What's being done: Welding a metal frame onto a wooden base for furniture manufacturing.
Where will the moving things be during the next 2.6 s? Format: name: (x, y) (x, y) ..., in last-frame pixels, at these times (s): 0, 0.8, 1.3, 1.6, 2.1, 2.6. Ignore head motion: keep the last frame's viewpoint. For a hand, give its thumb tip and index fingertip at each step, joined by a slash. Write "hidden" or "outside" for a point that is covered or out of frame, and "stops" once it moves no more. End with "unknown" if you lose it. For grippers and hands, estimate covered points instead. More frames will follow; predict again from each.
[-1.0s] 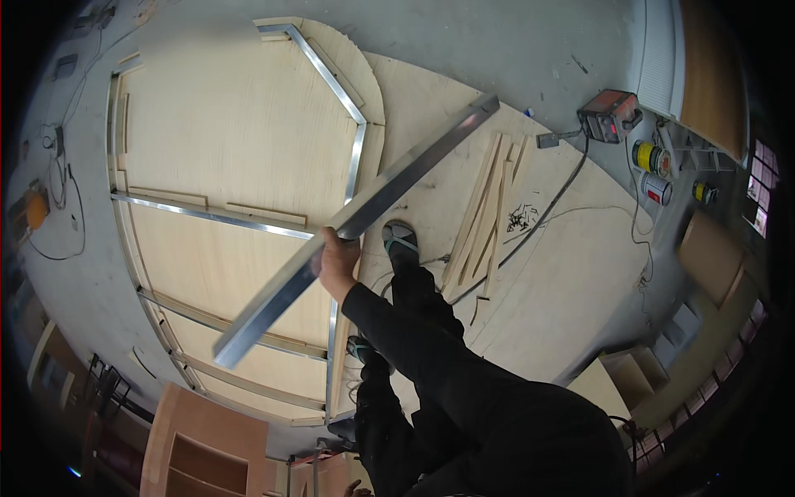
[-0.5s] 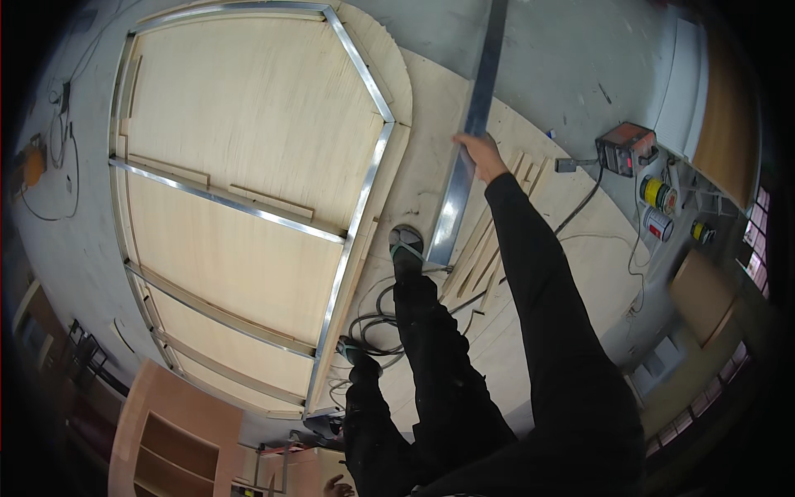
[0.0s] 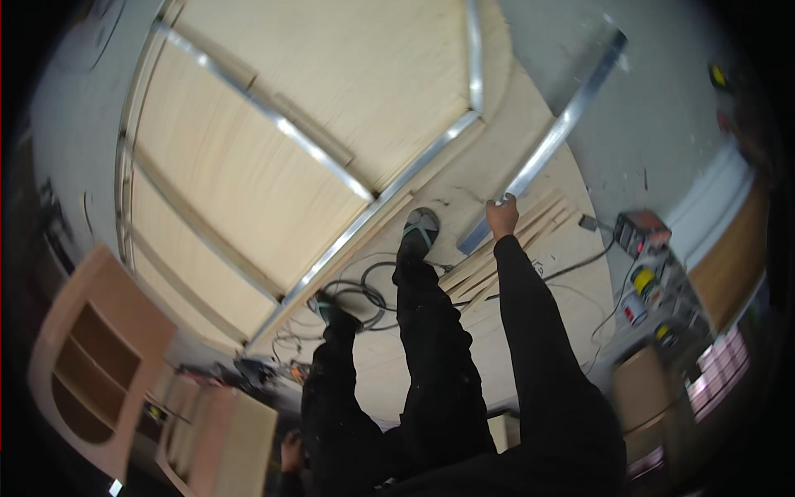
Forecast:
long square metal tube: (547, 148) (526, 167) stops
large plywood base with metal frame: (280, 127) (280, 127) (240, 231) (241, 228) (222, 237) (131, 298)
small thin pen-like stick: hidden (373, 360) (352, 366) (351, 363) (329, 350) hidden
left hand: (304, 436)/(305, 427) (371, 365)/(372, 358) (349, 369)/(356, 364) (347, 363)/(355, 357) (327, 344)/(321, 339) (160, 355)/(157, 353)
right hand: (491, 201)/(505, 197) (385, 235)/(398, 238) (364, 238)/(363, 235) (365, 245)/(365, 234) (349, 262)/(350, 252) (153, 321)/(180, 301)

